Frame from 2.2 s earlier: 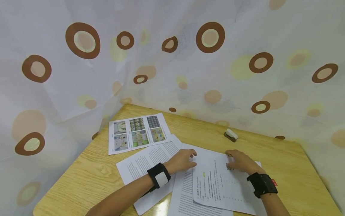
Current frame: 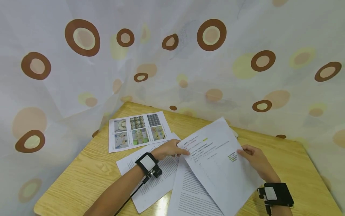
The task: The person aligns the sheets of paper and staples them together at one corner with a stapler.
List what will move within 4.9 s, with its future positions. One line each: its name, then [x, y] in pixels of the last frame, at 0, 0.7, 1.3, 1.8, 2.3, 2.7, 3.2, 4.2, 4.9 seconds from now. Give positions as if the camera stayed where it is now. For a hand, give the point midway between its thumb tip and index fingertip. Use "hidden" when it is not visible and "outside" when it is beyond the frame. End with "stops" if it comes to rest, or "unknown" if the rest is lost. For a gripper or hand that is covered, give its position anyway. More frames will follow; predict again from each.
paper sheet with highlighted text: [218, 164] [214, 156] [212, 159] [210, 165] [209, 173] [210, 177] [210, 183] [211, 191] [211, 198]
left hand: [192, 151] [191, 148] [190, 146] [188, 148] [189, 154] [190, 159] [189, 164] [188, 172] [189, 177]
right hand: [238, 148] [237, 151] [235, 158] [235, 166] [238, 176] [240, 181] [241, 188] [240, 196] [242, 205]

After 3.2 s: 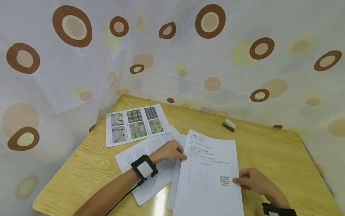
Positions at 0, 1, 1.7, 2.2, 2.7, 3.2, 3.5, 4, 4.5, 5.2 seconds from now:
paper sheet with highlighted text: [209, 175] [208, 182] [208, 185] [208, 186] [208, 189] [205, 187] stops
paper sheet with dense text: [174, 185] [174, 185] [174, 185] [174, 185] [174, 185] [174, 185] [174, 185] [174, 185] [180, 175] [203, 150]
left hand: [188, 157] [187, 165] [188, 170] [187, 172] [186, 173] [184, 160] [185, 149] [186, 141] stops
right hand: [238, 179] [238, 186] [239, 194] [238, 197] [238, 200] [240, 171] [238, 158] [233, 148] [227, 145] [226, 147]

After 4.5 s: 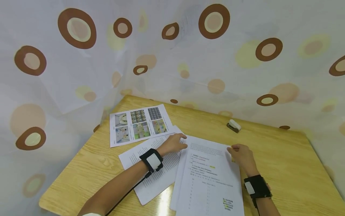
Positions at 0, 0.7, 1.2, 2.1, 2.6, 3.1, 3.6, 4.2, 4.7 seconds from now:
paper sheet with dense text: [180, 177] [205, 152] [205, 149] [204, 146] [205, 143] [205, 140] [205, 139] [204, 139] [203, 137]
left hand: [191, 140] [190, 140] [189, 140] [188, 141] [189, 134] [189, 128] [190, 127] [189, 120] [189, 115]
right hand: [232, 146] [230, 148] [230, 153] [230, 142] [231, 139] [231, 138] [234, 135] [238, 129] [240, 127]

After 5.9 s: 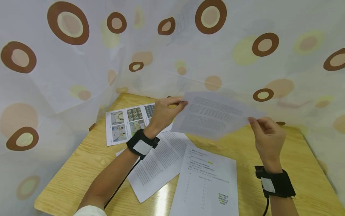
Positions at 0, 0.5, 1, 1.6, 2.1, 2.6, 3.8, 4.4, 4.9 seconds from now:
paper sheet with dense text: [213, 115] [214, 124] [212, 149] [209, 166] [209, 175] [205, 178] [207, 188] [207, 190] [206, 191]
left hand: [191, 103] [191, 105] [193, 116] [193, 134] [196, 142] [194, 148] [192, 157] stops
right hand: [252, 121] [257, 126] [253, 133] [246, 146] [244, 155] [239, 160] [239, 169] stops

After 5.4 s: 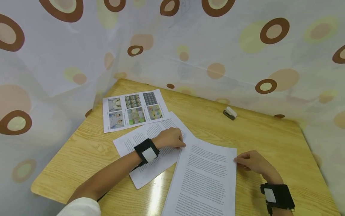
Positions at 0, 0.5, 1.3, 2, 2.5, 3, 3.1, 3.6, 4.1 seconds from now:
paper sheet with dense text: [152, 146] [152, 146] [152, 146] [154, 144] [154, 143] [156, 138] [156, 137] [159, 132] [163, 128]
left hand: [186, 145] [168, 134] [148, 130] [147, 131] [152, 125] [155, 119] [156, 116] [165, 109] [166, 108]
right hand: [236, 158] [238, 155] [208, 135] [192, 131] [192, 130] [192, 114] [191, 112] [183, 108] [186, 113]

